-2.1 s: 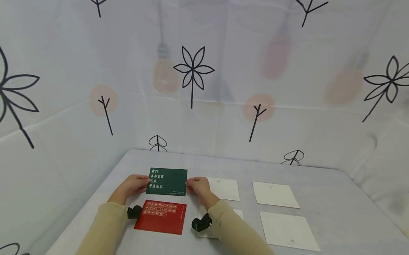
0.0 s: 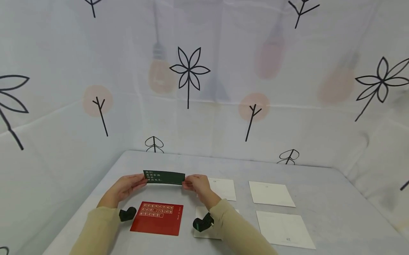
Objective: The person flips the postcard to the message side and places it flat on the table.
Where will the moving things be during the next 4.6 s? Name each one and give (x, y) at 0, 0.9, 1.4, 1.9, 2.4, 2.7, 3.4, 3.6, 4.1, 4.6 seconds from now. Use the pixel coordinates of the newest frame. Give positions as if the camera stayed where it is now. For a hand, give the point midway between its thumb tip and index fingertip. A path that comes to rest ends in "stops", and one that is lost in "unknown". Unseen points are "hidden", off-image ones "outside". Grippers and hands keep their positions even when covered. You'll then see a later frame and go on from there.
left hand: (149, 176) (150, 177) (150, 176) (150, 176) (151, 177) (152, 177) (153, 179) (153, 180) (153, 183) (153, 183)

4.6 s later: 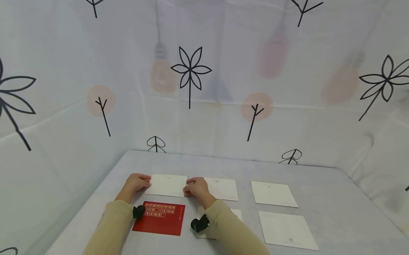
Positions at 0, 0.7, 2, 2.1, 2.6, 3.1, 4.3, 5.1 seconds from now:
left hand: (155, 183) (153, 184) (150, 191) (150, 191) (149, 195) (146, 201) (147, 206) (147, 205)
right hand: (190, 187) (188, 187) (182, 199) (181, 201) (180, 206) (184, 209) (187, 211) (186, 213)

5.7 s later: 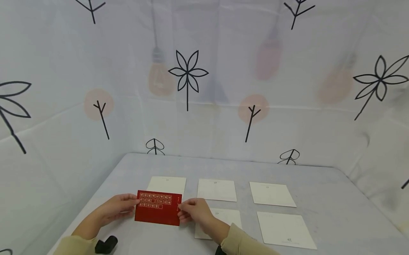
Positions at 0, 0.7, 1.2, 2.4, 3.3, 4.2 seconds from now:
left hand: (144, 202) (142, 196) (142, 197) (144, 199) (142, 205) (142, 210)

